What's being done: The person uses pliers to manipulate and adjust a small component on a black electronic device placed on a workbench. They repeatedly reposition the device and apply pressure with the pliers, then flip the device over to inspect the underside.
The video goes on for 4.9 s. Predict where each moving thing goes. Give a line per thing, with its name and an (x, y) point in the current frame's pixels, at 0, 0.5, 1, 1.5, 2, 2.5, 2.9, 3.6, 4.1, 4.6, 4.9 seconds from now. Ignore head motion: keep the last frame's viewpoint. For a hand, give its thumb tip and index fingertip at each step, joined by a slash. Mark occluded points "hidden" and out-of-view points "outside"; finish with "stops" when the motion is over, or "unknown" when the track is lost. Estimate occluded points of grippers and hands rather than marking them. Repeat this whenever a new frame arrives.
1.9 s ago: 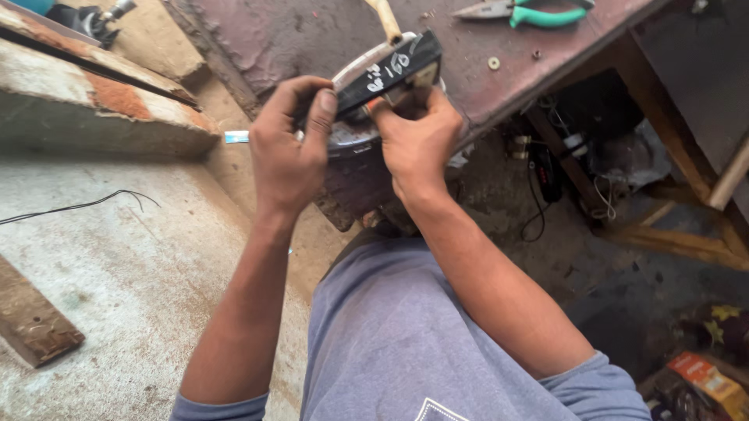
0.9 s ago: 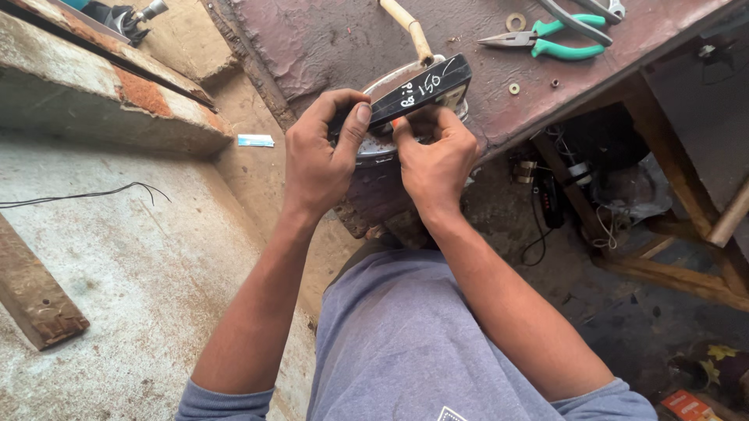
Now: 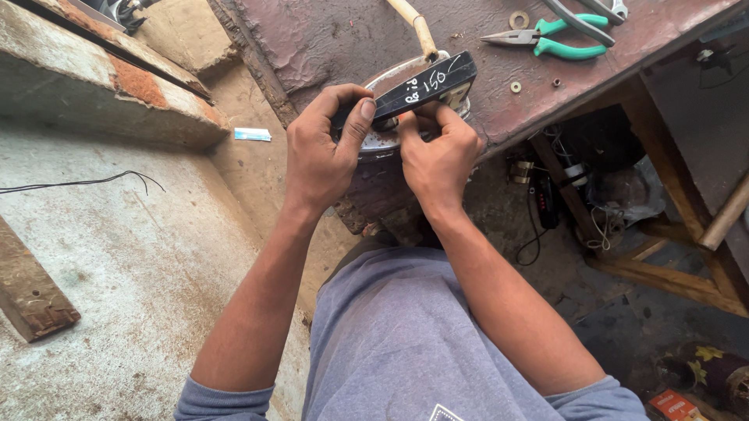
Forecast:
clothes iron with black handle: (407, 98) (412, 101) (427, 98) (433, 104) (424, 107) (420, 106) (424, 100) (406, 97) (405, 100) (402, 103) (406, 106)
small dark metal nut: (556, 83) (556, 83) (556, 83) (556, 83) (556, 83) (564, 88) (448, 153) (432, 135) (419, 121) hidden hidden
left hand: (371, 104)/(366, 95) (377, 101)/(373, 89) (389, 103)/(387, 92) (389, 114)/(388, 103) (380, 120)/(378, 109) (375, 116)/(376, 104) (378, 109)/(379, 97) (366, 109)/(368, 100) (373, 109)/(368, 96) (424, 86)/(425, 60) (432, 91)/(426, 71)
right hand: (406, 111)/(409, 105) (506, 119)/(513, 109) (523, 92)/(530, 66) (516, 14)/(513, 2) (598, 79)/(607, 59) (569, 87)/(574, 72) (460, 158)/(448, 146) (400, 125)/(412, 124) (420, 127)/(429, 112) (417, 127)/(421, 111) (410, 121)/(415, 116)

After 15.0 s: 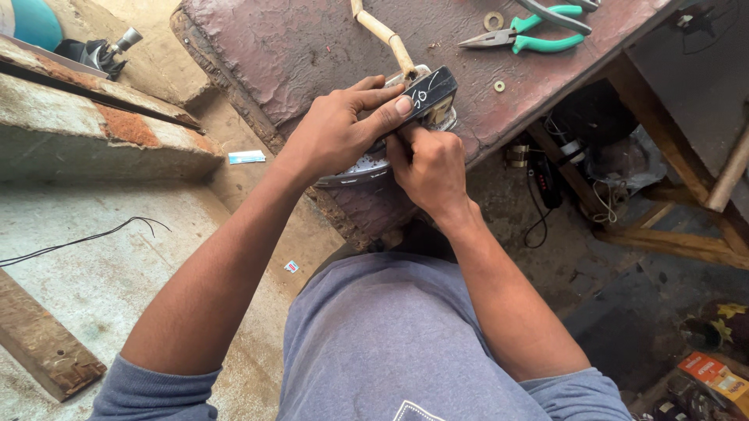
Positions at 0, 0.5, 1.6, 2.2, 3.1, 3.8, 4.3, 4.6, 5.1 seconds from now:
clothes iron with black handle: (385, 126) (386, 127) (409, 115) (404, 117) (449, 300) (396, 126) (390, 125) stops
left hand: (407, 107)/(399, 85) (407, 109)/(401, 84) (416, 95)/(410, 81) (407, 99)/(400, 94) (462, 282)/(453, 274) (408, 105)/(398, 109) (407, 100)/(394, 103) (406, 100)/(390, 94) (401, 97)/(374, 79)
right hand: (388, 135)/(401, 145) (390, 134)/(405, 143) (454, 125)/(469, 81) (450, 131)/(462, 84) (482, 314)/(484, 259) (439, 144)/(446, 77) (435, 149)/(445, 81) (438, 146)/(444, 80) (422, 143)/(417, 129)

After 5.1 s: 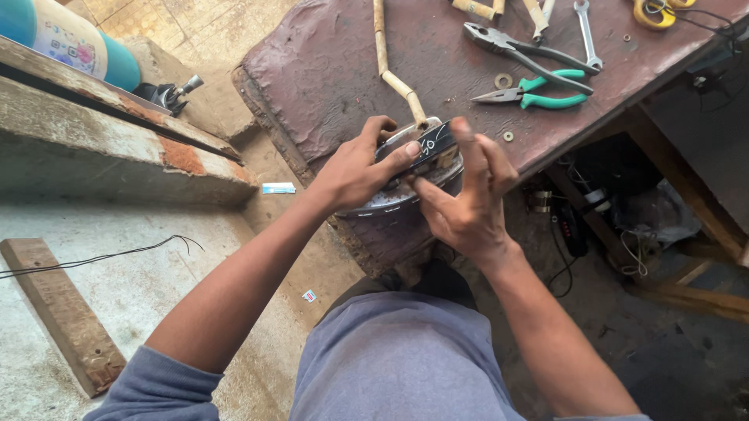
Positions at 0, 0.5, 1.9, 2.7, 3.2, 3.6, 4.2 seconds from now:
left hand: (412, 150)/(392, 130) (396, 145)/(373, 139) (383, 142)/(374, 134) (384, 141)/(374, 122) (383, 140)/(374, 122) (383, 139)/(374, 117) (382, 142)/(375, 127)
right hand: (427, 190)/(422, 179) (428, 170)/(364, 113) (408, 173)/(356, 105) (415, 164)/(363, 99) (416, 164)/(367, 98) (408, 165)/(365, 102) (414, 168)/(366, 102)

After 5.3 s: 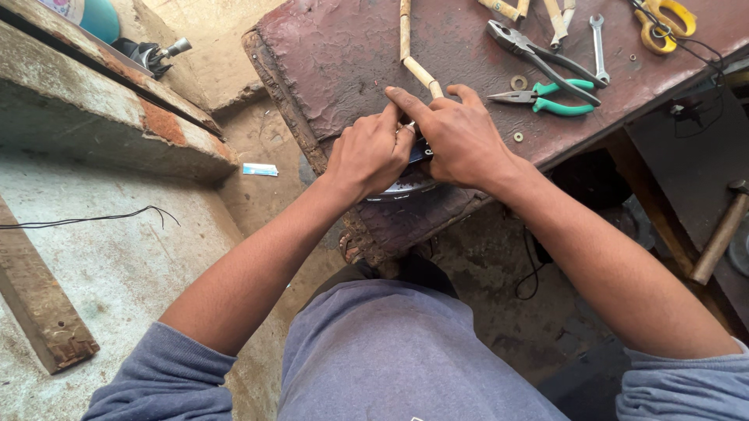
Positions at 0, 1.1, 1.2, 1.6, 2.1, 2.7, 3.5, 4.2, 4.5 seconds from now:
clothes iron with black handle: (417, 154) (416, 156) (416, 156) (417, 156) (416, 158) (411, 159) (403, 160) (402, 165) (400, 166)
left hand: (408, 127)/(399, 118) (407, 126)/(398, 120) (407, 126)/(397, 121) (405, 126)/(395, 125) (405, 126)/(394, 130) (402, 126)/(396, 135) (386, 211)/(378, 138) (394, 207)/(386, 143) (391, 207)/(393, 139)
right hand: (432, 159)/(394, 87) (430, 161)/(391, 87) (434, 160)/(390, 87) (435, 162)/(388, 90) (429, 165)/(389, 90) (430, 159)/(387, 95) (427, 156)/(391, 124) (414, 160)/(390, 137) (420, 167)/(382, 126)

